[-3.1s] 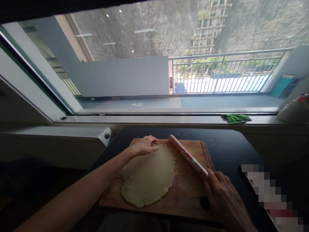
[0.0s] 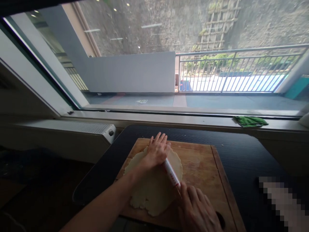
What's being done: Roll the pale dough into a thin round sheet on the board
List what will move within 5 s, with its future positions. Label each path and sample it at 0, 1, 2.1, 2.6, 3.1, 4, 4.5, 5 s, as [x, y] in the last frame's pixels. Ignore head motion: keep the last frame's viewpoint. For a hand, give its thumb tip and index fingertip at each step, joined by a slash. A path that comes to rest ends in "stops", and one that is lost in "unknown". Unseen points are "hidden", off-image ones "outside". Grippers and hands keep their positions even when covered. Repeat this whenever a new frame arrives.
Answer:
wooden rolling pin with red and white label: [171, 173] [173, 171] [177, 169] [182, 165] [174, 171] [184, 167] [169, 176] [199, 168]
left hand: [170, 144]/[168, 137] [169, 144]/[167, 138] [172, 142]/[169, 137] [182, 137]/[177, 133] [168, 147]/[166, 139] [182, 138]/[177, 132] [162, 152]/[162, 142] [171, 137]/[171, 136]
right hand: [186, 201]/[180, 185] [191, 200]/[187, 181] [197, 196]/[192, 179] [202, 192]/[199, 176] [196, 198]/[192, 180] [205, 193]/[201, 179] [186, 202]/[182, 185] [216, 195]/[214, 182]

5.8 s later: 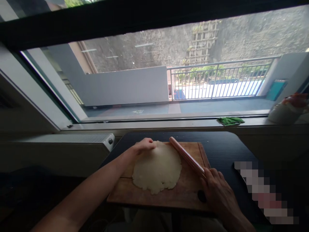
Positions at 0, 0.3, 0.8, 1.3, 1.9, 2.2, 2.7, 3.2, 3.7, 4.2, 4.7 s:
wooden rolling pin with red and white label: [189, 159] [177, 162] [172, 164] [174, 161] [172, 160] [171, 160] [170, 162] [162, 164] [170, 161] [171, 165] [162, 163]
pale dough sheet: [157, 167] [153, 173] stops
left hand: [157, 147]/[155, 148] [147, 143]/[148, 143] [168, 131]/[169, 134] [171, 138]/[169, 136] [168, 142]/[167, 140] [170, 135]/[169, 137] [169, 138]/[168, 139] [163, 142]/[163, 141] [175, 134]/[175, 135] [171, 135]/[171, 135] [162, 145]/[163, 142]
right hand: [205, 179]/[203, 173] [193, 185]/[191, 175] [189, 183]/[185, 171] [189, 175]/[187, 166] [184, 172]/[184, 162] [179, 173]/[179, 163] [180, 176]/[178, 166] [172, 179]/[170, 167] [178, 178]/[177, 167] unknown

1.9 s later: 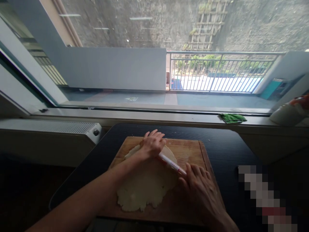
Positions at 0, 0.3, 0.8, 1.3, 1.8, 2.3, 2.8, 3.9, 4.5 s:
wooden rolling pin with red and white label: [169, 162] [168, 161] [168, 164] [158, 167] [167, 164] [168, 167] [158, 165] [171, 164] [161, 167]
left hand: [165, 140]/[165, 137] [169, 132]/[167, 133] [167, 135]/[165, 135] [159, 139]/[160, 137] [175, 130]/[173, 131] [170, 132]/[169, 131] [158, 144]/[159, 138] [177, 136]/[177, 130] [166, 142]/[168, 136]
right hand: [185, 179]/[185, 167] [179, 179]/[178, 167] [179, 184]/[178, 170] [170, 186]/[168, 172] [177, 186]/[176, 172] unknown

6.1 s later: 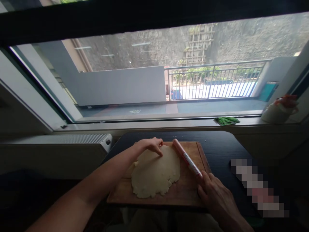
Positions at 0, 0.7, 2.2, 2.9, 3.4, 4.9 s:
wooden rolling pin with red and white label: [189, 162] [179, 161] [159, 166] [164, 163] [174, 158] [143, 163]
left hand: [161, 157]/[162, 147] [150, 145]/[149, 146] [156, 147]/[155, 141] [164, 141]/[164, 137] [177, 133]/[178, 133] [126, 180]/[133, 167]
right hand: [203, 185]/[201, 175] [191, 183]/[189, 177] [166, 194]/[159, 180] [173, 184]/[168, 169] [181, 178]/[178, 164] [150, 146]/[150, 143]

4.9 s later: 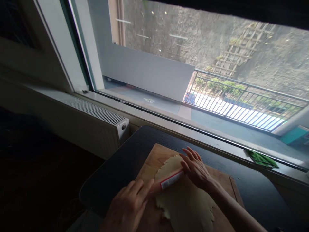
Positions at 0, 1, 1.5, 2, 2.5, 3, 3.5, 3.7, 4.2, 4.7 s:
wooden rolling pin with red and white label: [169, 180] [225, 202] [215, 182] [218, 195] [220, 201] [232, 207] [229, 204] [227, 202] [229, 197] [236, 210]
pale dough sheet: [183, 195] [182, 196] [184, 202] [184, 212] [182, 210] [183, 206] [186, 207] [185, 217] [190, 217] [189, 220]
left hand: [145, 197]/[157, 181] [182, 161]/[178, 162] [178, 161]/[175, 164] [177, 167]/[177, 169] [178, 165]/[175, 174] [175, 161]/[172, 168] [180, 164]/[176, 167] [177, 169]/[174, 175] [179, 168]/[177, 176] [186, 174]/[183, 175]
right hand: [181, 160]/[178, 154] [192, 170]/[194, 160] [194, 162]/[196, 154] [192, 173]/[193, 161] [193, 183]/[196, 168] [197, 168]/[197, 160] unknown

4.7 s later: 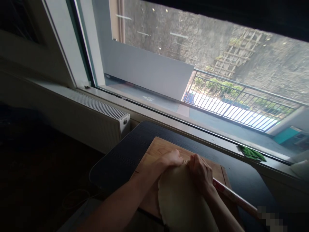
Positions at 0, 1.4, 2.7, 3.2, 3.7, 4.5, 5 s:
wooden rolling pin with red and white label: [224, 189] [222, 190] [216, 175] [219, 178] [223, 181] [223, 182] [214, 183]
pale dough sheet: [184, 200] [184, 190] [182, 188] [186, 194] [188, 189] [188, 187] [184, 190]
left hand: [183, 161]/[180, 162] [180, 154]/[178, 157] [176, 152]/[172, 158] [180, 156]/[177, 158] [181, 154]/[177, 157] [179, 152]/[177, 155] [176, 150]/[175, 156]
right hand: [194, 155]/[194, 158] [191, 160]/[193, 167] [185, 149]/[188, 146] [193, 150]/[194, 156] [191, 152]/[192, 149] [187, 151]/[189, 148] [186, 151]/[187, 147]

